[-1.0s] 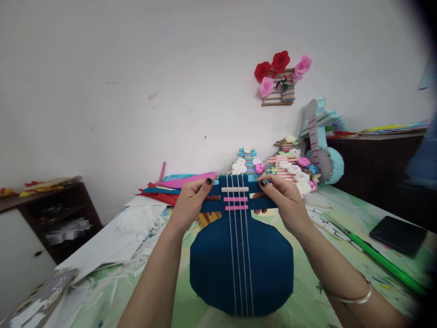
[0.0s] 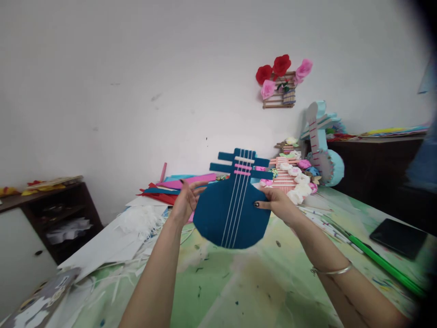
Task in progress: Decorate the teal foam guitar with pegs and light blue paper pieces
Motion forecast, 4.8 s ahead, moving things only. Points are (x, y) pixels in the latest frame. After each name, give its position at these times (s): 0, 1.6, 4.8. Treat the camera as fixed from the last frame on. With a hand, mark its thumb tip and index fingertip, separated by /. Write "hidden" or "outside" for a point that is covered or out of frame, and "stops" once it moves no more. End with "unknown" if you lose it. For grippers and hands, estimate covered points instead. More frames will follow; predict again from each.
teal foam guitar: (232, 208) (235, 224) (242, 236)
left hand: (192, 179)/(208, 182) (217, 222)/(216, 219) unknown
right hand: (253, 206)/(252, 203) (270, 204)/(267, 203) (263, 218)/(261, 217)

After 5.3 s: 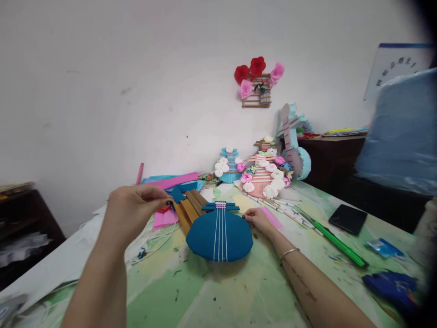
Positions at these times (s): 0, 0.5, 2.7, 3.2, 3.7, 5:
left hand: (168, 200)/(166, 200) (158, 211)/(156, 209) (146, 216)/(142, 215) unknown

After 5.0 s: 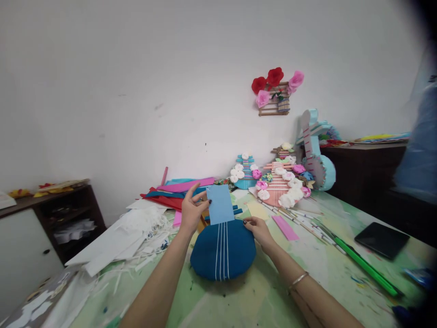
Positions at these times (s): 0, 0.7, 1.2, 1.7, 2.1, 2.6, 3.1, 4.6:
teal foam guitar: (223, 248) (223, 248) (223, 248) (211, 228) (203, 218) (212, 220) (219, 250) (218, 250)
light blue paper sheet: (220, 204) (229, 209) (201, 213) (192, 217) (185, 216) (192, 219) (206, 230) (217, 240)
gold metal scissors: hidden hidden hidden (247, 228) (252, 229) (259, 230) (266, 231) (242, 248)
left hand: (212, 199)/(200, 183) (226, 214)/(222, 209) (197, 216)/(196, 215) (192, 226)/(190, 223) (183, 221)/(181, 218) (191, 223)/(190, 220) (203, 234)/(203, 232) (214, 231)/(215, 230)
right hand: (244, 222)/(243, 221) (243, 213)/(242, 217) (269, 224)/(270, 222) (243, 219)/(238, 221) (234, 237)/(232, 231) (238, 234)/(239, 231) (262, 221)/(262, 219) (231, 249)/(236, 256)

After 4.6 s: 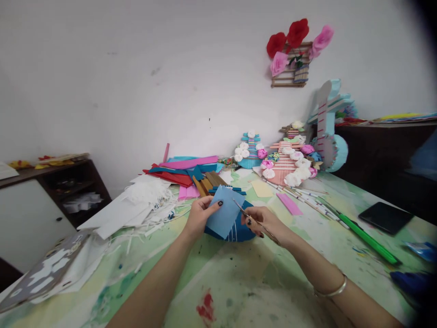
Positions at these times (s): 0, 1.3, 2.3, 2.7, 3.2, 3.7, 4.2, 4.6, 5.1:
light blue paper sheet: (225, 211) (224, 214) (230, 223) (228, 225) (230, 228) (229, 229) (229, 228) (229, 217) (212, 199)
gold metal scissors: (251, 219) (249, 219) (250, 222) (251, 222) (251, 223) (252, 225) (253, 226) (256, 215) (266, 200)
left hand: (222, 203)/(223, 202) (223, 204)/(222, 206) (233, 212)/(231, 213) (233, 213)/(230, 214) (234, 215)/(234, 216) (234, 215)/(232, 216) (235, 215)/(232, 218) (228, 204)/(229, 205) (218, 199)/(214, 194)
right hand: (242, 219)/(244, 226) (243, 226)/(241, 229) (238, 228)/(255, 233) (239, 231)/(240, 215) (243, 234)/(244, 229) (242, 232)/(246, 234) (239, 231)/(246, 235) (241, 216)/(244, 218) (254, 201)/(257, 206)

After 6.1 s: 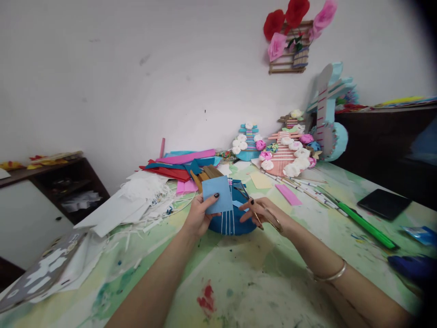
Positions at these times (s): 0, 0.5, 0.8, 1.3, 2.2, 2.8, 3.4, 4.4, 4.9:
light blue paper sheet: (217, 195) (222, 197) (190, 186) (201, 185) (224, 202) (224, 203) (224, 204) (223, 202) (215, 211)
gold metal scissors: (252, 204) (253, 223) (250, 212) (251, 205) (251, 209) (252, 211) (252, 212) (250, 212) (264, 216)
left hand: (221, 196)/(220, 192) (225, 198)/(224, 196) (195, 186)/(190, 186) (204, 185)/(201, 189) (222, 200)/(222, 204) (224, 200)/(222, 205) (223, 200)/(221, 205) (221, 199)/(219, 199) (217, 198)/(217, 195)
right hand: (246, 200)/(238, 210) (245, 210)/(235, 232) (249, 204)/(239, 227) (243, 205)/(253, 227) unknown

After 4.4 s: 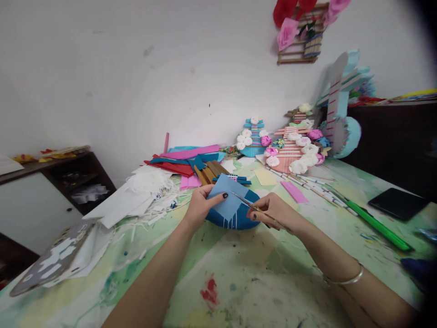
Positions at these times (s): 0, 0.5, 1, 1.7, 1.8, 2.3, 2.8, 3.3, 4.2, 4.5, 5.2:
light blue paper sheet: (227, 198) (219, 206) (225, 217) (225, 217) (225, 217) (232, 180) (226, 181) (280, 208) stops
gold metal scissors: (255, 209) (270, 212) (262, 225) (261, 225) (261, 225) (260, 205) (253, 208) (258, 206) (254, 216) stops
left hand: (226, 195)/(224, 194) (221, 193)/(221, 191) (229, 203)/(231, 199) (229, 202)/(231, 199) (229, 202)/(230, 199) (227, 196)/(229, 188) (234, 199)/(231, 193) (235, 201)/(228, 197) (235, 197)/(231, 197) stops
right hand: (246, 216)/(251, 223) (263, 222)/(260, 226) (260, 238)/(258, 240) (260, 239)/(258, 242) (260, 238)/(259, 242) (251, 213)/(254, 219) (243, 214)/(251, 222) (244, 203)/(252, 213) (236, 216)/(252, 223) (237, 214)/(251, 223) (236, 214)/(257, 223)

